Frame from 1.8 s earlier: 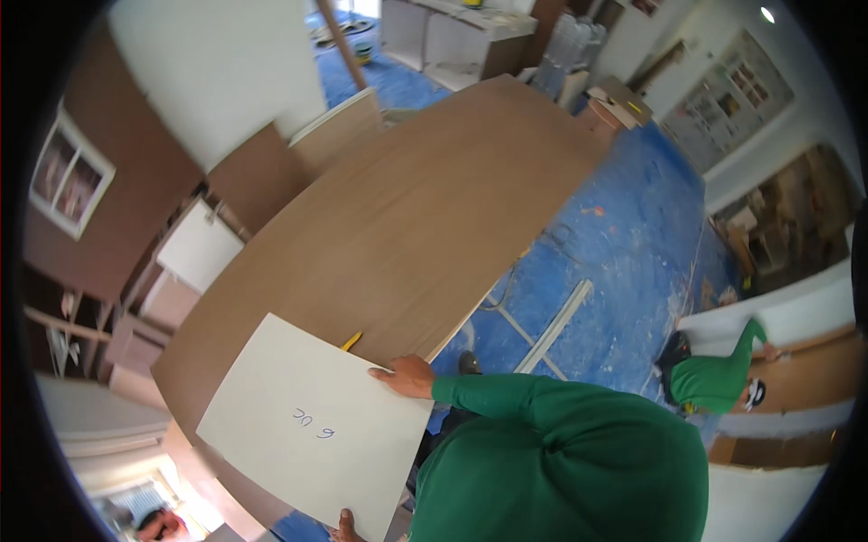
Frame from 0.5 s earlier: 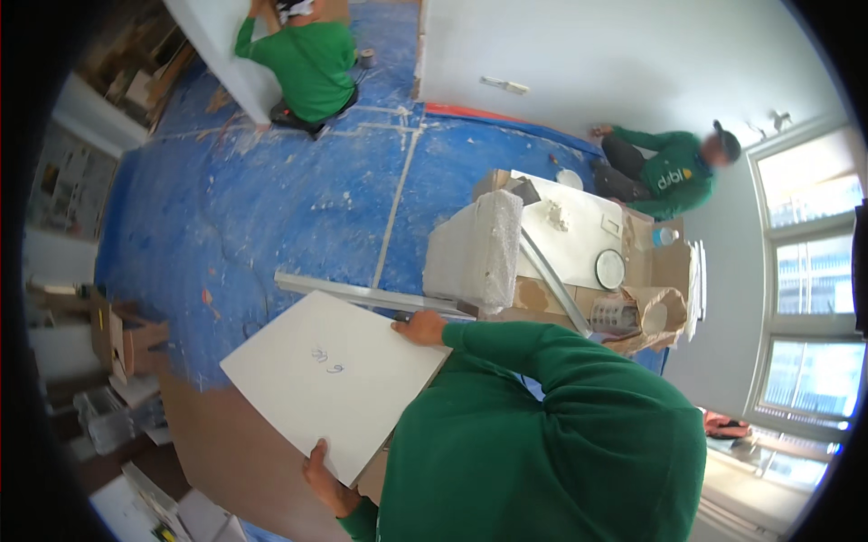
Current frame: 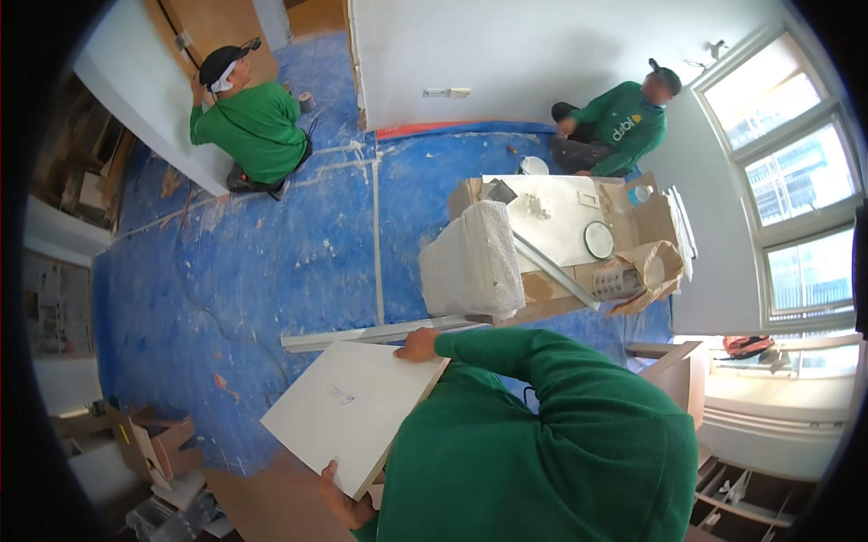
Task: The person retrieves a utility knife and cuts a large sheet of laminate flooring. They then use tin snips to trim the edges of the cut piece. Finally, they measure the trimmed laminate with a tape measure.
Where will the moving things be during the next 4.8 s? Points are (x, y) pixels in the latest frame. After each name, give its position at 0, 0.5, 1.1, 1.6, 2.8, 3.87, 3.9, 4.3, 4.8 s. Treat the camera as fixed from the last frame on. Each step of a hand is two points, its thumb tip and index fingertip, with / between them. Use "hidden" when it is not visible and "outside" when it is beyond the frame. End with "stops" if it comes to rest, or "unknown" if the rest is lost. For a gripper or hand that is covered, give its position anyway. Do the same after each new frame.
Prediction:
white board marked 6 UC: (350, 404) (267, 402) (205, 371) (157, 363) (116, 446) (124, 410) (125, 411) (125, 432) (102, 457)
yellow utility knife: hidden hidden (122, 434) (122, 434) (122, 434) (146, 445) stops
left hand: (350, 472)/(336, 462) (255, 464)/(249, 451) (187, 406)/(184, 402) (135, 384)/(142, 382) (112, 441)/(115, 438) (108, 400)/(112, 395) (108, 400)/(111, 395) (95, 426)/(100, 423) (85, 433)/(91, 437)
right hand: (396, 353)/(414, 348) (316, 351)/(336, 349) (242, 314)/(265, 301) (179, 306)/(197, 291) (125, 405)/(124, 399) (147, 433)/(145, 432) (147, 434)/(145, 434) (124, 411)/(128, 395) (88, 433)/(92, 427)

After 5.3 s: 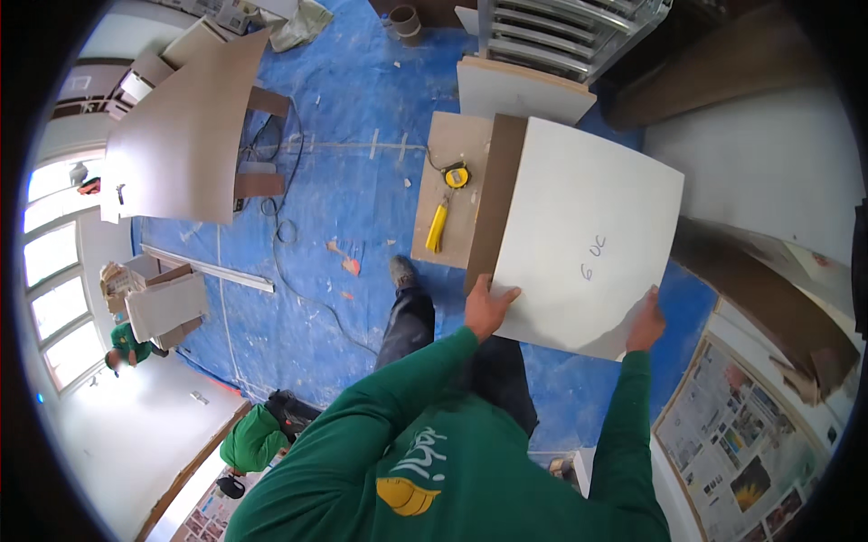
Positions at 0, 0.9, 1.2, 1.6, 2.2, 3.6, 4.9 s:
white board marked 6 UC: (586, 237) (562, 215) (561, 218) (564, 217) (560, 225) (533, 233) hidden
left hand: (515, 288)/(498, 278) (490, 266)/(477, 258) (485, 262)/(472, 251) (486, 264)/(473, 260) (459, 289)/(461, 286) (327, 416)/(324, 415) (266, 382)/(270, 380)
right hand: (654, 288)/(642, 304) (619, 257)/(612, 271) (619, 256)/(610, 269) (617, 254)/(632, 260) (608, 256)/(628, 252) (457, 384)/(468, 381) (189, 288)/(195, 280)

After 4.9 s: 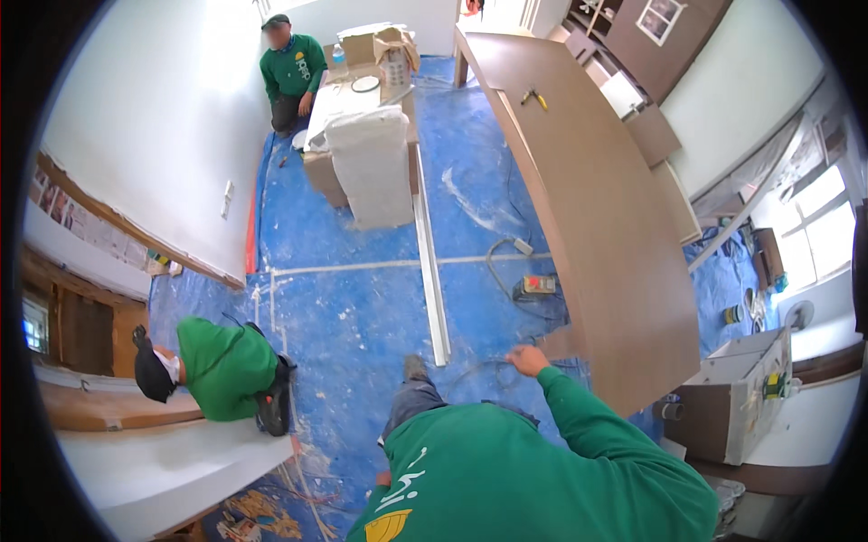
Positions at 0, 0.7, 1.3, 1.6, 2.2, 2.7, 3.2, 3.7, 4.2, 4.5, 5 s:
yellow-handled tin snips: (533, 98) (533, 98) (533, 98) (533, 98) (525, 94) (522, 100) (468, 57) (456, 54) stops
large wood-grain laminate sheet: (597, 203) (597, 203) (597, 203) (597, 203) (597, 203) (597, 203) (509, 86) (503, 77) stops
left hand: (393, 459)/(395, 459) (361, 299)/(363, 303) (392, 234)/(391, 239) (399, 160)/(398, 166) (436, 64)/(432, 73) (458, 62)/(455, 69) (471, 70)/(468, 76) (475, 64)/(473, 71) stops
right hand: (507, 357)/(513, 359) (543, 359)/(551, 372) (512, 136)/(518, 144) (526, 162)/(536, 176) (516, 102)/(536, 102) (513, 101)/(530, 110) (459, 55)/(461, 66) (446, 50)/(447, 60) stops

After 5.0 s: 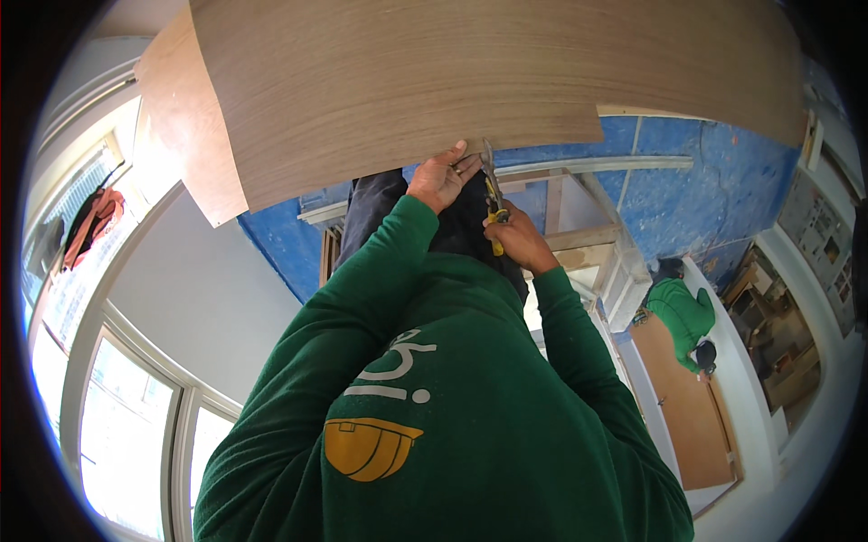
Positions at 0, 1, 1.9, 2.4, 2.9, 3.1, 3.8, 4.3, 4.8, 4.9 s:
yellow-handled tin snips: (494, 201) (494, 195) (491, 188) (496, 188) (490, 173) (490, 172) (487, 164) (489, 157) stops
large wood-grain laminate sheet: (468, 68) (467, 65) (470, 51) (472, 46) (471, 44) (472, 47) (470, 43) (470, 40) stops
right hand: (488, 229)/(491, 209) (486, 223)/(492, 212) (481, 210)/(489, 207) (490, 204)/(486, 210) (484, 189)/(483, 192) (483, 190)/(484, 198) (482, 181)/(486, 186) (483, 176)/(488, 180) (482, 169)/(486, 172) (482, 170)/(486, 172)

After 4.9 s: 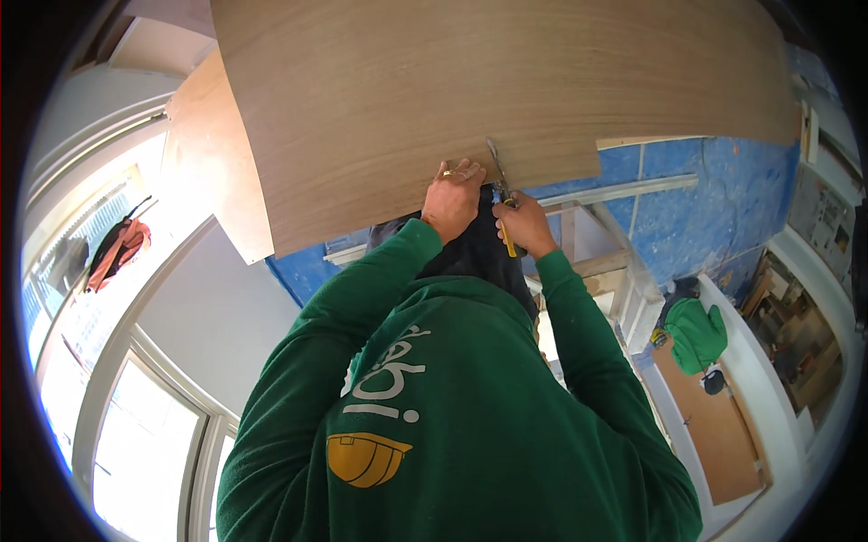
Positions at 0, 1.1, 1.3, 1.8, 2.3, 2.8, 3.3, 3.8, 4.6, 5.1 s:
yellow-handled tin snips: (505, 192) (501, 174) (500, 172) (502, 166) (502, 154) (501, 147) (499, 145) (497, 138) (497, 134) (495, 128)
large wood-grain laminate sheet: (483, 83) (492, 72) (490, 69) (487, 71) (484, 69) (479, 63) (479, 66) (481, 64) (488, 60) (487, 57)
right hand: (498, 209)/(502, 211) (493, 190)/(498, 189) (491, 185)/(498, 192) (492, 179)/(498, 182) (489, 171)/(499, 173) (493, 168)/(499, 168) (493, 168)/(501, 159) (479, 163)/(498, 152) (493, 151)/(500, 144) (492, 143)/(504, 136)

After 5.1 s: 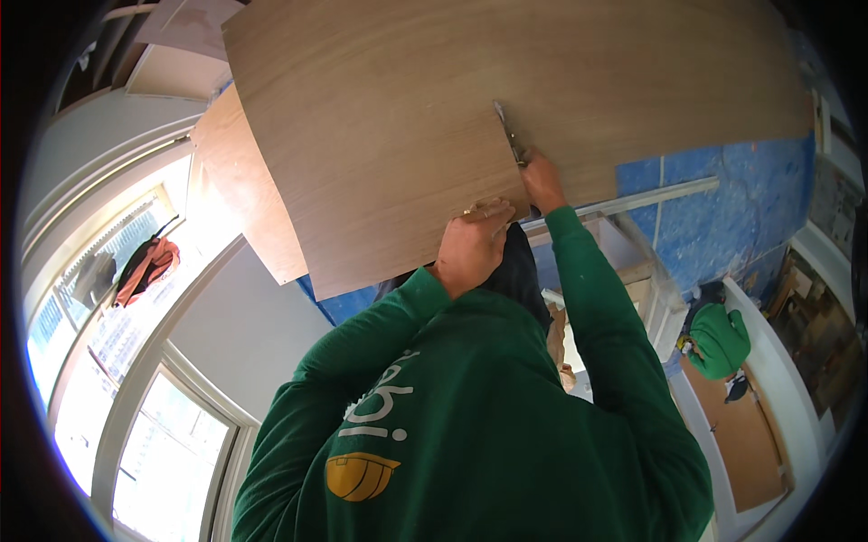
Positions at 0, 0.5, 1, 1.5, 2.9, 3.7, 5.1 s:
yellow-handled tin snips: (515, 149) (513, 147) (512, 142) (511, 138) (509, 119) (502, 109) (498, 92)
large wood-grain laminate sheet: (502, 85) (501, 84) (498, 80) (495, 80) (488, 76) (486, 67) (478, 59)
left hand: (501, 226)/(512, 210) (502, 231)/(511, 215) (501, 233)/(511, 218) (496, 230)/(507, 214) (493, 236)/(505, 215) (489, 239)/(501, 219) (485, 253)/(499, 229)
right hand: (513, 165)/(525, 157) (512, 162)/(522, 157) (511, 157)/(521, 152) (509, 155)/(521, 152) (505, 133)/(518, 129) (501, 122)/(515, 122) (495, 106)/(512, 107)

